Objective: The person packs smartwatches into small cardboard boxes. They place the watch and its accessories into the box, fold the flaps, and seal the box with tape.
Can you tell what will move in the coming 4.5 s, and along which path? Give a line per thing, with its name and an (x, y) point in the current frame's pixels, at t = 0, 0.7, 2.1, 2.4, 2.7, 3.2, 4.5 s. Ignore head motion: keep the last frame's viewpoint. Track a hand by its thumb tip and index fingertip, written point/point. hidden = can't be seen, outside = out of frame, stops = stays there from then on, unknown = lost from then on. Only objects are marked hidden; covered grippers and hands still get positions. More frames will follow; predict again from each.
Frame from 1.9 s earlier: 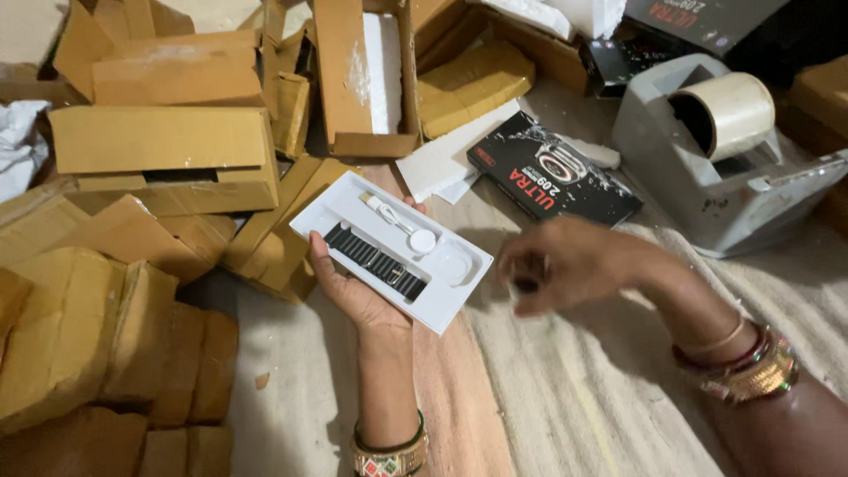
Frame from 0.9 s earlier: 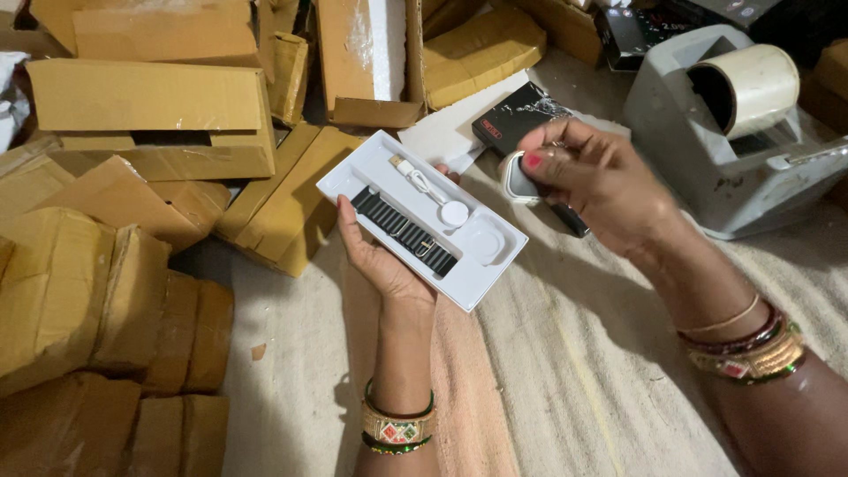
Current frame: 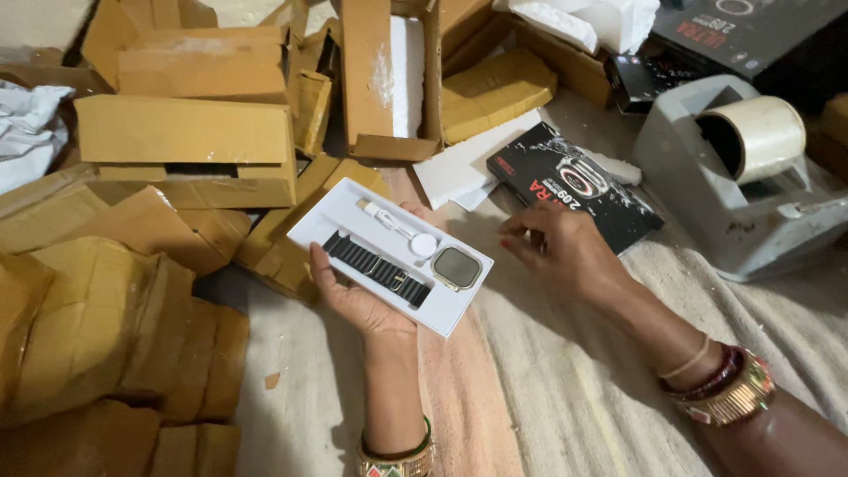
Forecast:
white tray with strap and charger: (391, 256) (400, 255) (433, 259) (424, 272) (415, 283) hidden hidden
smartwatch body: (456, 268) (464, 270) (495, 282) hidden hidden hidden hidden
white paper leaflet: (473, 196) (465, 188) (429, 251) hidden hidden hidden hidden
black Ultra smartwatch box (lid): (575, 188) (575, 188) (562, 163) (464, 238) (439, 247) (437, 254) (584, 185)
open cardboard box with foam lining: (391, 77) (391, 77) (391, 77) (391, 77) (391, 77) (391, 77) (402, 53)
left hand: (312, 247)/(346, 198) (323, 239)/(369, 198) (354, 234)/(406, 195) (362, 232)/(394, 202) (365, 231)/(402, 203) (368, 229)/(412, 202) (385, 109)/(408, 138)
right hand: (509, 244)/(508, 234) (472, 204)/(465, 194) (551, 218)/(584, 147) (480, 279)/(483, 197) (459, 302)/(460, 217) (447, 327)/(452, 225) (575, 174)/(576, 169)

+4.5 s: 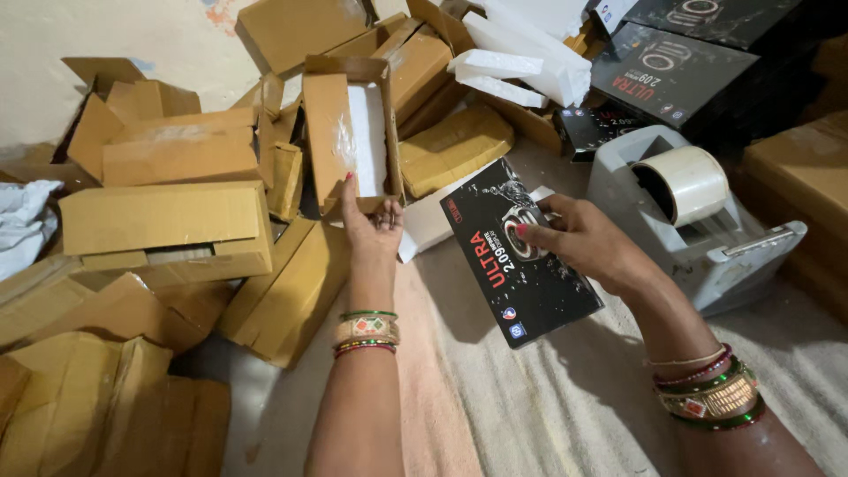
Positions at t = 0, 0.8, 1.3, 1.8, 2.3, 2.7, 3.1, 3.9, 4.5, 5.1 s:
black Ultra smartwatch box (lid): (519, 252) (520, 252) (521, 259) (523, 263) (524, 260) (533, 209) (552, 186) (558, 176) (560, 175) (574, 166)
open cardboard box with foam lining: (352, 135) (272, 59) (94, 55) (247, 84) stops
flat yellow cardboard box: (285, 180) (285, 180) (285, 180) (286, 177) (288, 173) (290, 168) (421, 339) (394, 334) (451, 349) (441, 364)
tan taped cardboard box: (180, 150) (180, 150) (180, 150) (180, 150) (176, 150) (207, 160) (245, 172) stops
left hand: (350, 179)/(376, 200) (239, 100)/(253, 83) (70, 97)/(77, 110) (327, 169)/(323, 154) (288, 171)/(259, 169) (262, 210)/(242, 222) (368, 314)/(331, 285) (398, 348)/(407, 313) (542, 337)/(498, 272) (551, 348)/(514, 289)
right hand: (522, 232)/(527, 222) (521, 232)/(528, 225) (512, 236)/(524, 225) (514, 243)/(523, 228) (517, 242)/(526, 223) (547, 195)/(548, 182) (575, 171)/(572, 161) (584, 168)/(581, 158) (582, 173)/(591, 168) (586, 175)/(602, 167)

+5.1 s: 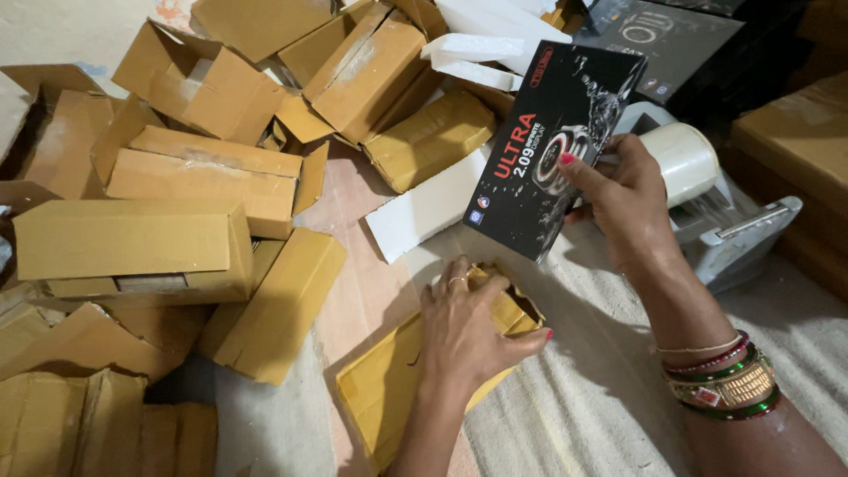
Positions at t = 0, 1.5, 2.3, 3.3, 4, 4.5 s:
black Ultra smartwatch box (lid): (555, 151) (570, 206) (565, 199) (533, 187) (515, 168) (524, 177)
flat yellow cardboard box: (435, 364) (432, 360) (424, 356) (409, 347) stops
left hand: (544, 342)/(503, 283) (531, 318)/(486, 264) (531, 328)/(471, 256) (495, 333)/(435, 239) (489, 330)/(415, 243) (492, 332)/(414, 238)
right hand: (568, 160)/(584, 150) (572, 229)/(588, 195) (567, 228)/(589, 184) (541, 207)/(560, 173) (525, 212)/(548, 162) (537, 218)/(564, 167)

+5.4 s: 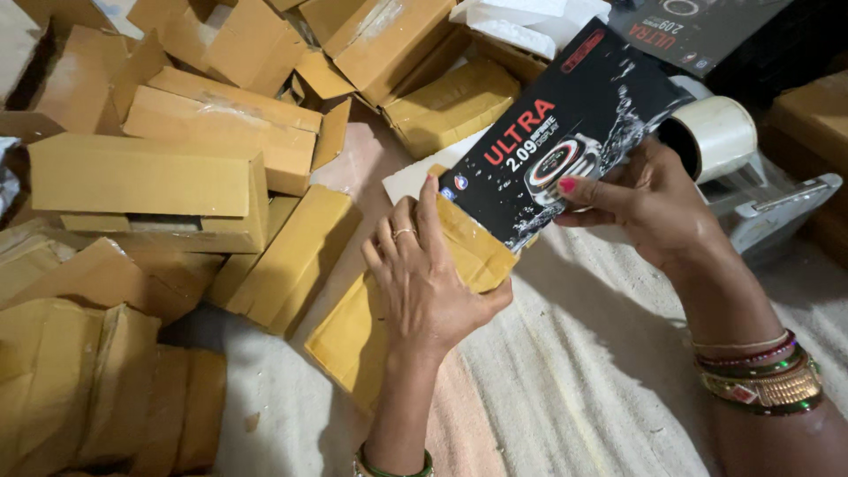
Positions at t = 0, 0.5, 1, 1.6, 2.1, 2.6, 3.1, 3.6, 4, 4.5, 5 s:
black Ultra smartwatch box (lid): (559, 136) (575, 126) (554, 133) hidden hidden hidden hidden (425, 254) (422, 251) (419, 247) hidden
flat yellow cardboard box: (408, 289) (410, 283) (403, 286) (398, 273) (396, 285) (392, 291) (389, 304) (389, 303) (390, 303) (392, 296) (392, 291)
left hand: (503, 279)/(426, 173) (514, 269)/(432, 172) (503, 265)/(410, 169) (481, 275)/(387, 170) (476, 270)/(374, 185) (423, 230)/(389, 196) (409, 229)/(384, 188) (409, 251)/(384, 189) (406, 237)/(379, 198) (378, 228)/(376, 209) (376, 217)/(369, 190)
right hand: (568, 182)/(579, 142) (570, 200)/(586, 160) (584, 148)/(658, 79) (474, 259)/(462, 233) (485, 264)/(491, 172) (486, 263)/(478, 229) (489, 264)/(466, 229) (493, 266)/(471, 228) (486, 276)/(467, 237) (478, 274)/(457, 223) (487, 263)/(461, 222)

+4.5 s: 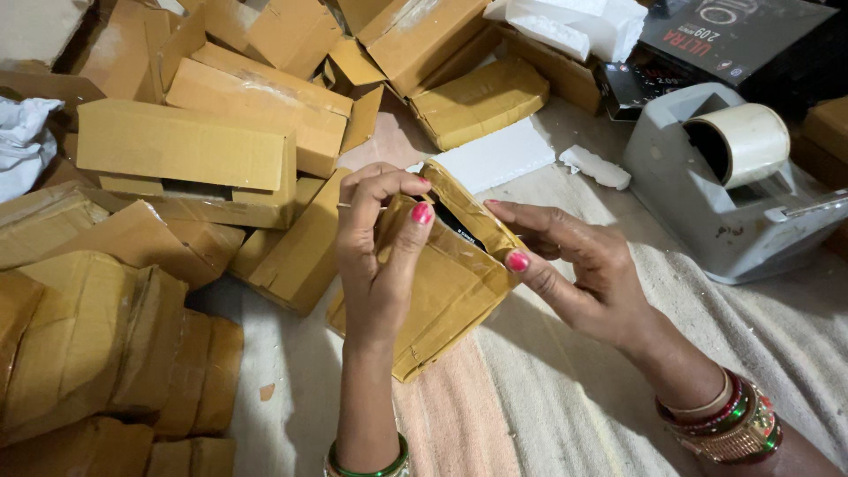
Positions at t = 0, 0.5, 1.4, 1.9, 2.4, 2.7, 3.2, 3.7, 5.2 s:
flat yellow cardboard box: (427, 272) (426, 268) (426, 270) (428, 280) (424, 274) (430, 279) (472, 232) (511, 238) (501, 251)
left hand: (422, 204)/(419, 187) (419, 194)/(414, 168) (437, 203)/(411, 152) (455, 208)/(431, 182) (437, 204)/(396, 177) (453, 229)/(431, 191) (461, 172)/(438, 185) (481, 206)/(488, 195) (495, 233)/(471, 215)
right hand: (511, 258)/(495, 207) (519, 250)/(497, 208) (513, 253)/(493, 217) (503, 269)/(490, 221) (506, 278)/(488, 231) (490, 321)/(493, 267) (537, 227)/(533, 175) (565, 207)/(559, 172) (528, 222)/(527, 203)

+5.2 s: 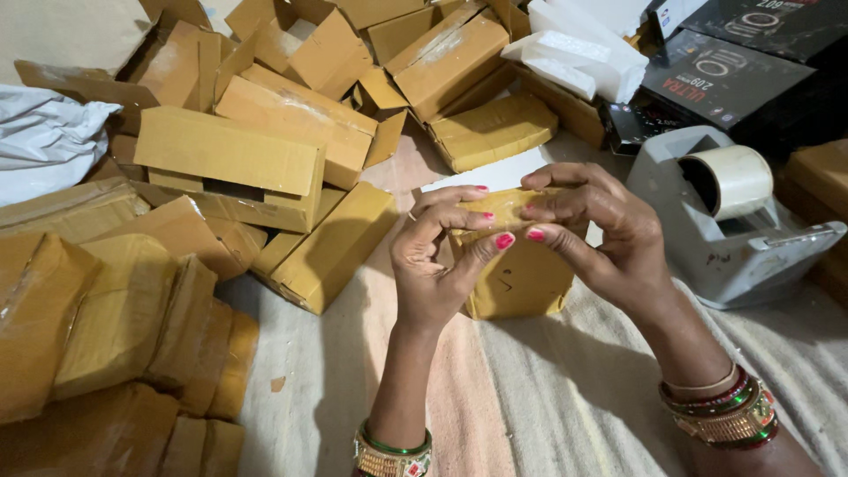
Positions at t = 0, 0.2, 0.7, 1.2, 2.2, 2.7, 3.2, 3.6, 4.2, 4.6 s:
flat yellow cardboard box: (510, 256) (514, 258) (516, 262) (517, 258) (499, 266) (488, 272) (487, 274) (498, 230) (514, 287) (509, 289)
left hand: (506, 240)/(485, 223) (518, 245)/(508, 217) (519, 239)/(510, 219) (520, 237)/(507, 204) (477, 266)/(454, 229) (412, 255)/(396, 244) (403, 256)/(401, 259) (345, 274)/(364, 249) (408, 259)/(416, 242) (393, 251)/(400, 241)
right hand: (534, 232)/(534, 215) (538, 233)/(531, 216) (539, 233)/(531, 214) (544, 225)/(540, 211) (485, 268)/(482, 223) (544, 237)/(554, 197) (550, 233)/(566, 199) (626, 185)/(600, 181) (561, 214)/(563, 200) (538, 305)/(534, 227)

